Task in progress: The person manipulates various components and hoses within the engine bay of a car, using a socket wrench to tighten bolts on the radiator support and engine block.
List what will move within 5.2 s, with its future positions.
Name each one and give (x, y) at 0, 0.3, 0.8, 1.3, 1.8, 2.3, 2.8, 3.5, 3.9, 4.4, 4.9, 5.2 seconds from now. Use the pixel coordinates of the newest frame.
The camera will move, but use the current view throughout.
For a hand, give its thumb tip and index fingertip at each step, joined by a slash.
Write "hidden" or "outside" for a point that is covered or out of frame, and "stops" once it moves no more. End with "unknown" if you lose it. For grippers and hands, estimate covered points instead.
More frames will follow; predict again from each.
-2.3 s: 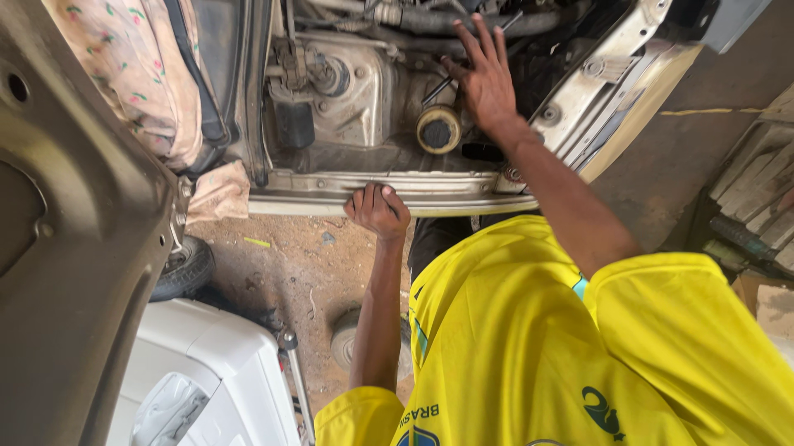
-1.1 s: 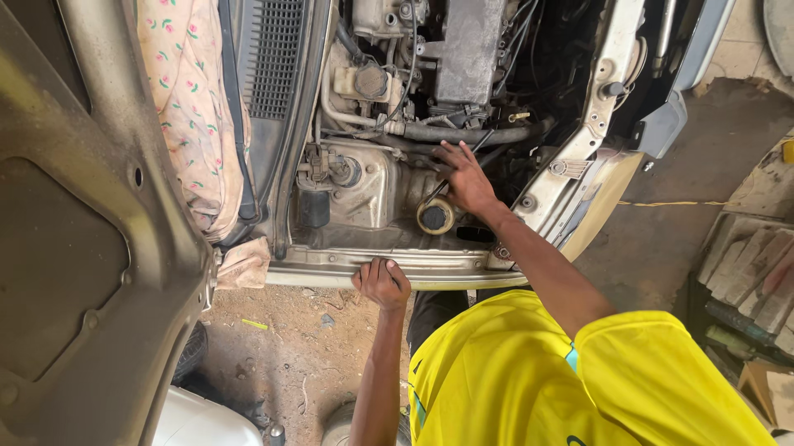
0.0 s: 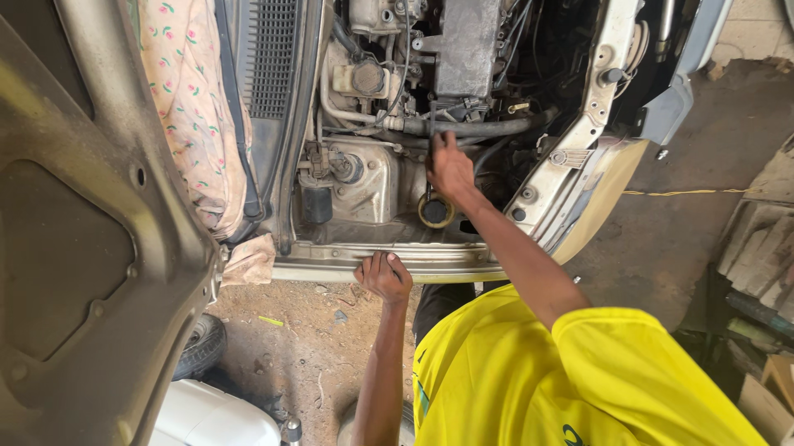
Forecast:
black T-handle socket wrench: (433, 151) (442, 152) (444, 146) (458, 140) (469, 153) (469, 152) (466, 151) (465, 157) (456, 163) (452, 153) (468, 149) (471, 159)
right hand: (430, 163)/(437, 136) (432, 159)/(426, 150) (445, 153)/(447, 135) (453, 152)/(453, 138) (469, 164)/(457, 156) (455, 150)/(463, 149) (456, 155)/(469, 140) (462, 160)/(462, 148) (452, 169)/(448, 150) (449, 164)/(440, 153) (459, 152)/(471, 140) (471, 169)/(465, 164)

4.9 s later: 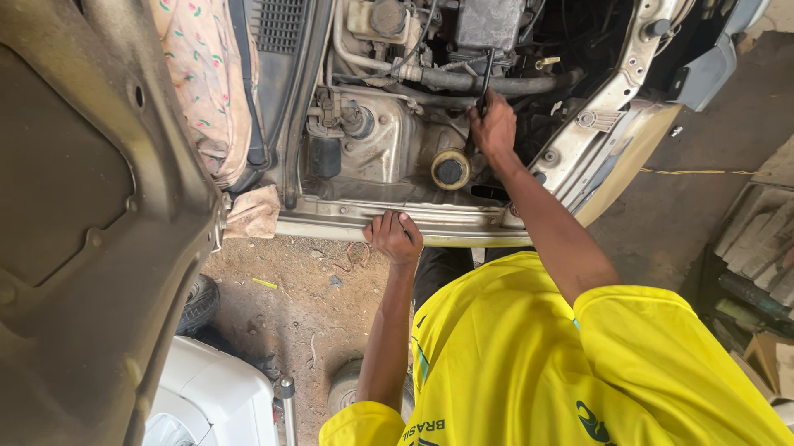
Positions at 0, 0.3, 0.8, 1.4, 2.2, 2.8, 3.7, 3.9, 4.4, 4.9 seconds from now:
black T-handle socket wrench: (480, 105) (483, 117) (495, 118) (490, 115) (484, 122) (499, 107) (494, 96) (502, 97) (568, 105) (738, 214)
left hand: (401, 211)/(402, 213) (401, 214)/(401, 213) (403, 213)/(402, 214) (404, 212)/(403, 214) (406, 212)/(406, 214) (409, 208)/(408, 210) (407, 208)/(407, 210) (408, 207)/(409, 209) (411, 209)/(409, 209) (418, 213)/(416, 210)
right hand: (470, 109)/(483, 95) (483, 127)/(476, 123) (493, 120)/(501, 84) (496, 129)/(485, 107) (469, 123)/(469, 117) (492, 113)/(510, 97) (510, 119)/(496, 88) (502, 115)/(492, 109) (580, 112)/(574, 102) outside

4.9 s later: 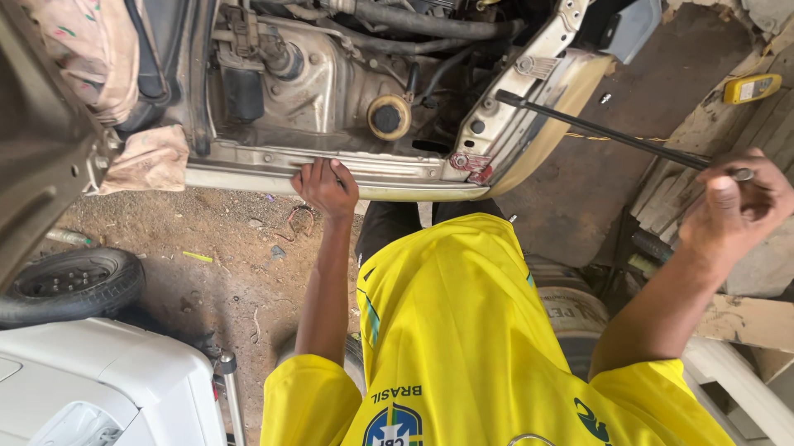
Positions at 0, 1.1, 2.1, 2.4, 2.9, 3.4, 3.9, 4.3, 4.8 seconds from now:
black T-handle socket wrench: (627, 139) (706, 268) outside outside outside outside outside outside outside
left hand: (333, 157)/(333, 156) (403, 168)/(393, 176) (599, 67)/(578, 45) (611, 67)/(591, 44) (646, 58)/(635, 54) (646, 133)/(636, 136) (704, 107)/(695, 115) (739, 34)/(723, 40) outside
right hand: (717, 173)/(716, 176) (788, 295)/(784, 298) outside outside outside outside outside unknown

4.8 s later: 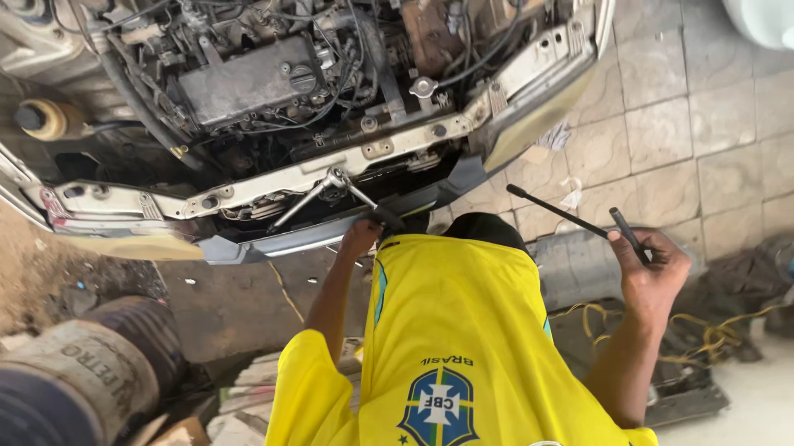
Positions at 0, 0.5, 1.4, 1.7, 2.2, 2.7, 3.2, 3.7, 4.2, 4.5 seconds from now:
black T-handle socket wrench: (576, 221) (634, 148) (616, 71) (592, 80) (550, 109) (504, 123) (529, 105) outside outside outside
left hand: (382, 225)/(378, 226) (397, 199)/(384, 192) (411, 185)/(389, 181) (450, 148)/(427, 137) (457, 103)/(455, 108) (420, 106)/(422, 114) (412, 110)/(394, 110) (404, 141)/(406, 139) (408, 172)/(408, 169) (406, 166)/(408, 164)
right hand: (614, 234)/(619, 239) (679, 148)/(684, 152) (650, 67)/(658, 72) (637, 96)/(660, 103) (603, 121)/(620, 122) (558, 130)/(553, 120) (549, 112)/(541, 103) (518, 2)/(515, 0) outside outside

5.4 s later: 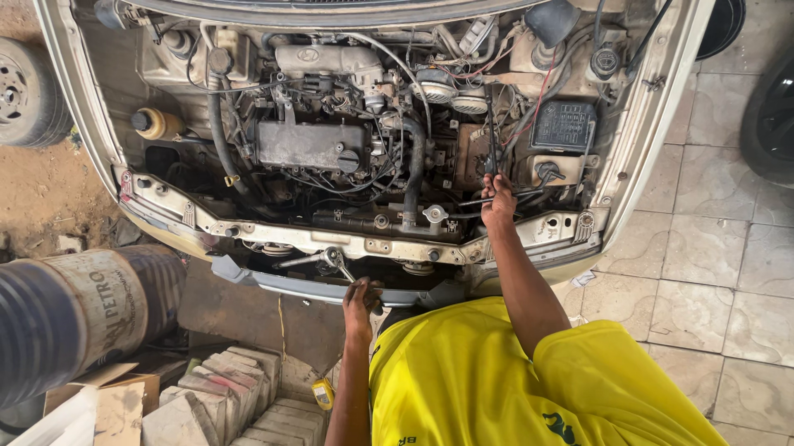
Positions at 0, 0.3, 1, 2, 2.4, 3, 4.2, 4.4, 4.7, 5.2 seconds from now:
black T-handle socket wrench: (491, 142) (489, 141) (479, 138) (482, 149) (476, 146) (477, 146) (471, 146) (467, 147) (469, 144) (470, 139)
left hand: (363, 282)/(367, 280) (366, 282)/(370, 280) (364, 279)/(368, 276) (362, 279)/(365, 275) (364, 269)/(367, 266) (369, 265)/(372, 262) (377, 262)/(380, 261) stops
right hand: (499, 171)/(499, 166) (495, 172)/(496, 167) (461, 200)/(480, 178) (461, 215)/(480, 188) (476, 186)/(482, 196) (480, 190)/(473, 192) (467, 178)/(467, 189) (461, 182)/(460, 193) (459, 179)/(461, 197) (459, 170)/(452, 177)

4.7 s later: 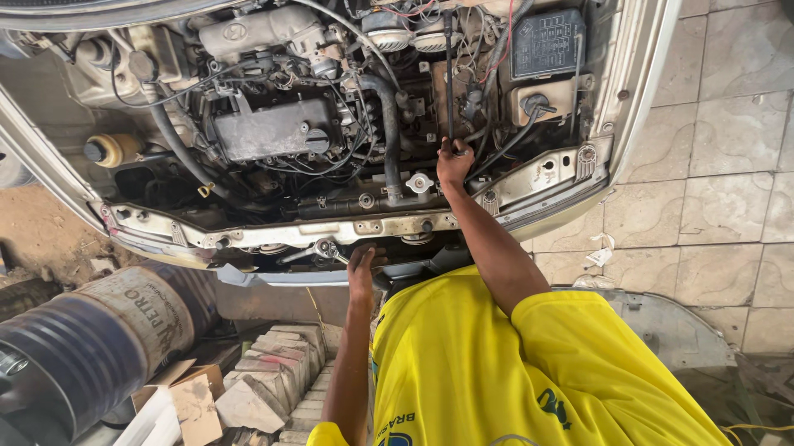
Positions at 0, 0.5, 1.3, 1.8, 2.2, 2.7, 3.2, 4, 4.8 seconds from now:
black T-handle socket wrench: (449, 87) (448, 81) (442, 72) (441, 74) (445, 80) (429, 77) (427, 77) (456, 77) (449, 80)
left hand: (371, 251)/(375, 246) (373, 251)/(373, 245) (450, 122)/(456, 125) (453, 119)/(464, 139) (456, 125)/(458, 146) (470, 150)/(458, 140) (448, 117)/(437, 134) (500, 134)/(494, 137) (467, 120)/(464, 140)
right hand: (445, 134)/(452, 155) (443, 124)/(437, 133) (457, 125)/(449, 123) (458, 127)/(446, 127) (460, 128)/(450, 129) (455, 142)/(437, 128) (429, 153)/(428, 146) (446, 153)/(443, 149) (453, 149)/(448, 149)

